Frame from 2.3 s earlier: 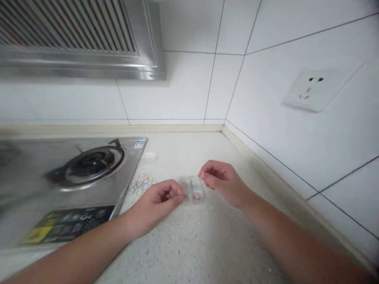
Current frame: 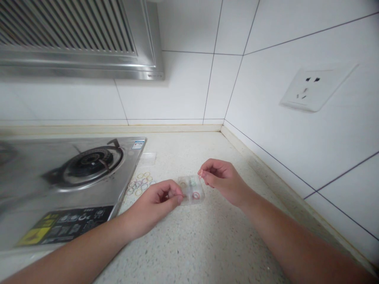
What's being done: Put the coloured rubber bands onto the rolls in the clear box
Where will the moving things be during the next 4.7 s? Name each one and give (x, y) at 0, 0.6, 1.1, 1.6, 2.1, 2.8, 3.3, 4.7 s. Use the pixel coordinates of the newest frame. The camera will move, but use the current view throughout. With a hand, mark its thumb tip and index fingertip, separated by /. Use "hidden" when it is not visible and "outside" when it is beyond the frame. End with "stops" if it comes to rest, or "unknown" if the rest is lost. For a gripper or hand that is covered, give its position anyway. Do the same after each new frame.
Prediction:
red rubber band: (200, 174) (202, 175) (198, 171) (203, 171) (201, 173) (202, 178) (197, 193) hidden
left hand: (185, 196)/(180, 200) (184, 197)/(181, 201) (184, 197)/(180, 201) (184, 197)/(181, 201) (184, 198)/(180, 201) (184, 198)/(181, 201) (184, 197)/(180, 202) (143, 168)/(144, 166)
right hand: (199, 173)/(200, 177) (199, 178)/(201, 176) (199, 176)/(203, 176) (201, 170)/(201, 174) (200, 173)/(201, 176) (198, 182)/(204, 176) (201, 193)/(202, 194) (202, 181)/(206, 187)

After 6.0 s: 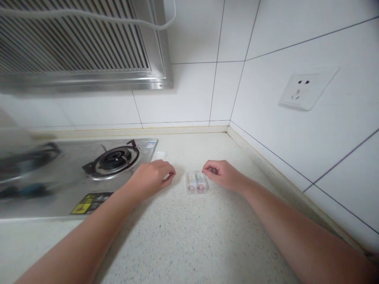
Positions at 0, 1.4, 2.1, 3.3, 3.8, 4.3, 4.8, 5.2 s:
pale yellow rubber band: hidden (199, 167) (200, 169) (202, 169) (194, 165) (195, 167) (190, 165) (192, 173)
left hand: (170, 175)/(172, 176) (197, 166)/(198, 169) (198, 170)/(198, 170) (200, 170)/(198, 170) (198, 164)/(199, 168) (198, 164)/(197, 169) (189, 163)/(190, 168) (189, 173)/(188, 176)

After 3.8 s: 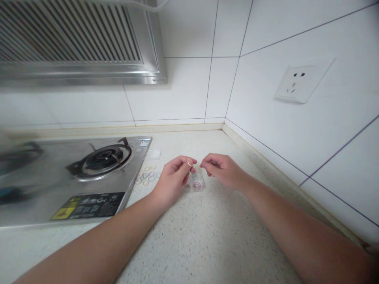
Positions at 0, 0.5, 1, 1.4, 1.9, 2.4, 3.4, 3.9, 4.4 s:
pale yellow rubber band: (190, 162) (191, 163) (186, 162) (188, 170) (187, 173) (187, 174) hidden hidden hidden
left hand: (194, 160)/(196, 164) (194, 160)/(194, 165) (185, 159)/(186, 165) (185, 171)/(184, 173) (184, 173)/(183, 176) (184, 171)/(184, 174) (144, 162)/(147, 162) (141, 173)/(141, 174) (141, 177)/(140, 177)

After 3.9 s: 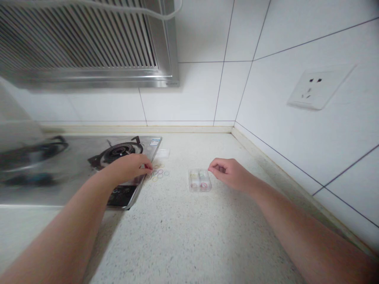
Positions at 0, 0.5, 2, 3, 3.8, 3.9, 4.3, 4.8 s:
pale pink rubber band: hidden hidden (196, 177) (197, 176) (198, 176) (198, 176) (198, 175) (203, 173)
left hand: (150, 170)/(150, 171) (150, 174)/(150, 174) (195, 177)/(192, 181) (197, 179)/(194, 183) (197, 180)/(194, 184) (197, 181)/(194, 184) stops
right hand: (210, 170)/(211, 174) (210, 171)/(211, 174) (200, 180)/(199, 183) (201, 176)/(201, 180) (201, 179)/(201, 179) (201, 178)/(201, 179) (201, 177)/(201, 178) (202, 174)/(201, 176)

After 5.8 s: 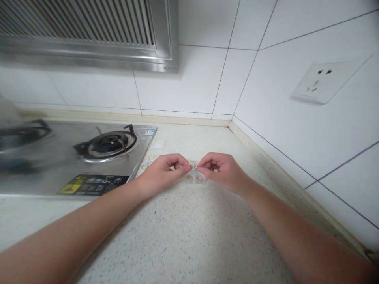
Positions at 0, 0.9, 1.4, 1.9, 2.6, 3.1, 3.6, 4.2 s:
pale pink rubber band: (194, 166) (192, 165) (201, 161) (206, 158) (203, 161) (191, 174) hidden hidden
left hand: (192, 167)/(190, 172) (191, 165)/(189, 170) (190, 169)/(190, 175) (190, 168)/(189, 174) (189, 168)/(189, 174) (186, 168)/(185, 172) (166, 154)/(165, 157) (145, 155)/(145, 155)
right hand: (198, 170)/(199, 169) (199, 169)/(195, 165) (202, 160)/(200, 159) (206, 155)/(203, 159) (203, 157)/(200, 161) (193, 174)/(192, 176) (203, 166)/(201, 171) (206, 166)/(205, 171)

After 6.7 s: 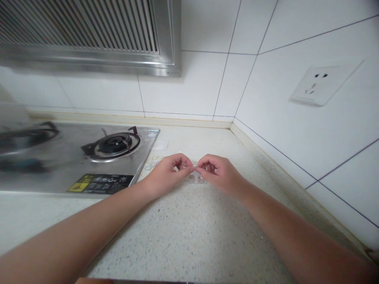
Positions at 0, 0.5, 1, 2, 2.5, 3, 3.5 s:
light pink rubber band: (195, 168) (195, 167) (195, 167) (196, 166) (202, 163) (204, 164) (200, 162)
right hand: (196, 170)/(198, 170) (197, 168)/(197, 170) (197, 169)/(195, 172) (198, 166)/(197, 168) (200, 163)/(197, 164) stops

